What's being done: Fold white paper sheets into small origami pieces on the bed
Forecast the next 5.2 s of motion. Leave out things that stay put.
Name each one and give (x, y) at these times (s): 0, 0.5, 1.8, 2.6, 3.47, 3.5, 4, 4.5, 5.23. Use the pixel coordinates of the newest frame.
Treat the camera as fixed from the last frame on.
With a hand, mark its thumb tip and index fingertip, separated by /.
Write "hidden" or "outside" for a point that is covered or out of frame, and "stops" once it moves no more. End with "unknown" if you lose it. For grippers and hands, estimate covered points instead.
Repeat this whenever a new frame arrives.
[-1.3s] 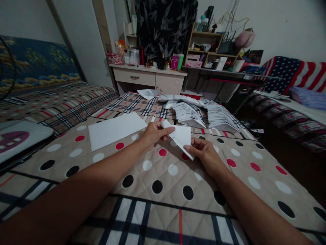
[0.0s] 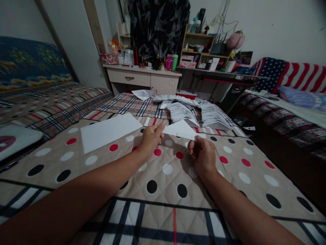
folded white origami paper: (181, 130) (175, 126) (172, 145) (171, 158) (178, 141) (178, 141) (184, 144) (185, 143) (178, 138)
left hand: (166, 122)/(163, 136) (156, 116)/(160, 120) (177, 134)/(175, 139) (162, 119)/(159, 130) (180, 138)/(177, 143) (180, 138)/(177, 143) (177, 142)/(181, 133) (174, 145)/(180, 142) (176, 150)/(176, 148)
right hand: (196, 136)/(191, 148) (191, 139)/(192, 147) (177, 142)/(179, 152) (175, 149)/(180, 157) (183, 138)/(182, 143) (183, 138)/(181, 143) (179, 144)/(180, 139) (186, 142)/(186, 140) (189, 135)/(187, 134)

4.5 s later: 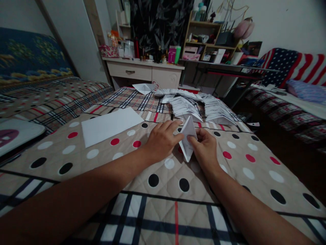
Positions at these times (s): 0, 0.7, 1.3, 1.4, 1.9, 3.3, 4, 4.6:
folded white origami paper: (187, 138) (180, 132) (182, 138) (182, 139) (182, 142) (184, 133) (183, 136) (179, 137)
left hand: (176, 139)/(182, 137) (178, 145)/(178, 143) (177, 138)/(182, 128) (177, 138)/(182, 128) (179, 134)/(180, 133) (180, 136)/(180, 137) (179, 136)/(178, 135) (181, 134)/(177, 130)
right hand: (188, 137)/(189, 134) (192, 130)/(190, 128) (186, 133)/(184, 137) (187, 133)/(184, 139) (185, 133)/(189, 144) (207, 126)/(197, 128) (187, 134)/(186, 133) (183, 135)/(184, 136)

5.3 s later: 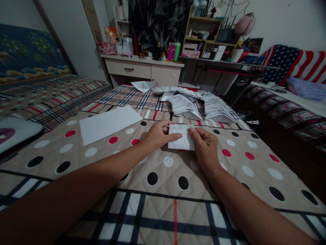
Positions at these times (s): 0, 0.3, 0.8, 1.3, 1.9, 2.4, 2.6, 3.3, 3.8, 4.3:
folded white origami paper: (182, 137) (184, 133) (181, 125) (185, 127) (182, 127) (178, 137) (178, 139) (179, 143) (175, 141) (174, 143)
left hand: (184, 136)/(179, 128) (183, 139)/(178, 138) (178, 129)/(170, 135) (179, 141)/(180, 131) (180, 130)/(175, 132) (172, 130)/(174, 123) (174, 130)/(176, 129) (176, 132)/(179, 134) (180, 130)/(175, 125) (181, 133)/(174, 130)
right hand: (190, 129)/(190, 140) (195, 126)/(193, 138) (187, 129)/(189, 141) (185, 131)/(192, 145) (191, 127)/(194, 123) (182, 134)/(185, 131) (182, 133)/(185, 136) (187, 129)/(189, 141) (184, 132)/(185, 142) (177, 137)/(180, 138)

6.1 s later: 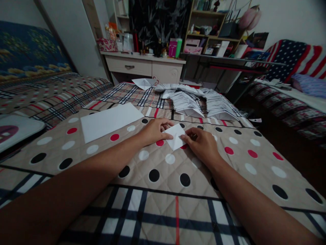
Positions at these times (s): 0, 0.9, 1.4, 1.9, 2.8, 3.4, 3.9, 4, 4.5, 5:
folded white origami paper: (175, 137) (176, 140) (175, 140) (174, 141) (176, 137) (180, 133) (182, 132) stops
left hand: (172, 138)/(174, 126) (168, 137)/(173, 138) (165, 136)/(171, 142) (163, 138)/(170, 144) (174, 143)/(167, 137) (178, 137)/(172, 133) (177, 132)/(172, 127) (176, 131)/(173, 126) (173, 130)/(174, 132) (176, 125)/(175, 132)
right hand: (183, 135)/(185, 135) (187, 141)/(183, 141) (187, 144)/(180, 147) (187, 147)/(179, 149) (177, 144)/(183, 131) (181, 136)/(182, 141) (186, 134)/(191, 143) (186, 133)/(192, 143) (186, 133)/(192, 142) (185, 132)/(188, 140)

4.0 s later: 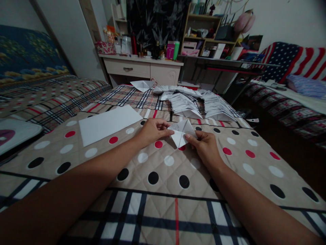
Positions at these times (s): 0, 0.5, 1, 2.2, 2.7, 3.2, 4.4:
folded white origami paper: (181, 133) (182, 133) (182, 132) (176, 130) (183, 128) (178, 125) (175, 146)
left hand: (175, 133)/(171, 128) (172, 131)/(173, 133) (174, 127)/(173, 134) (160, 111)/(167, 130) (183, 147)/(181, 129) (178, 128)/(175, 122) (168, 139)/(173, 143)
right hand: (184, 135)/(191, 144) (184, 134)/(191, 143) (184, 134)/(187, 141) (184, 132)/(189, 149) (187, 130)/(192, 146) (188, 128)/(192, 123) (187, 145)/(178, 145)

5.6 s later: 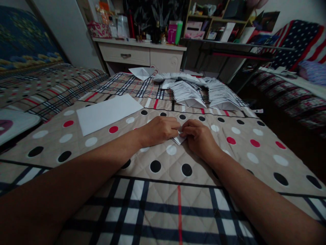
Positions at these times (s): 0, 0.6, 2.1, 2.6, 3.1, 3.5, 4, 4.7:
folded white origami paper: (179, 137) (179, 137) (179, 131) (180, 127) (179, 123) (181, 116) (186, 135) (180, 116)
left hand: (177, 133)/(173, 137) (176, 134)/(172, 138) (179, 131)/(171, 128) (183, 122)/(172, 123) (177, 111)/(172, 116) (185, 120)/(180, 124) (182, 134)/(175, 140) (181, 117)/(173, 126)
right hand: (189, 135)/(181, 140) (190, 137)/(183, 141) (181, 131)/(181, 126) (187, 123)/(182, 126) (186, 122)/(188, 134) (189, 117)/(185, 128) (182, 123)/(185, 129) (184, 120)/(184, 131)

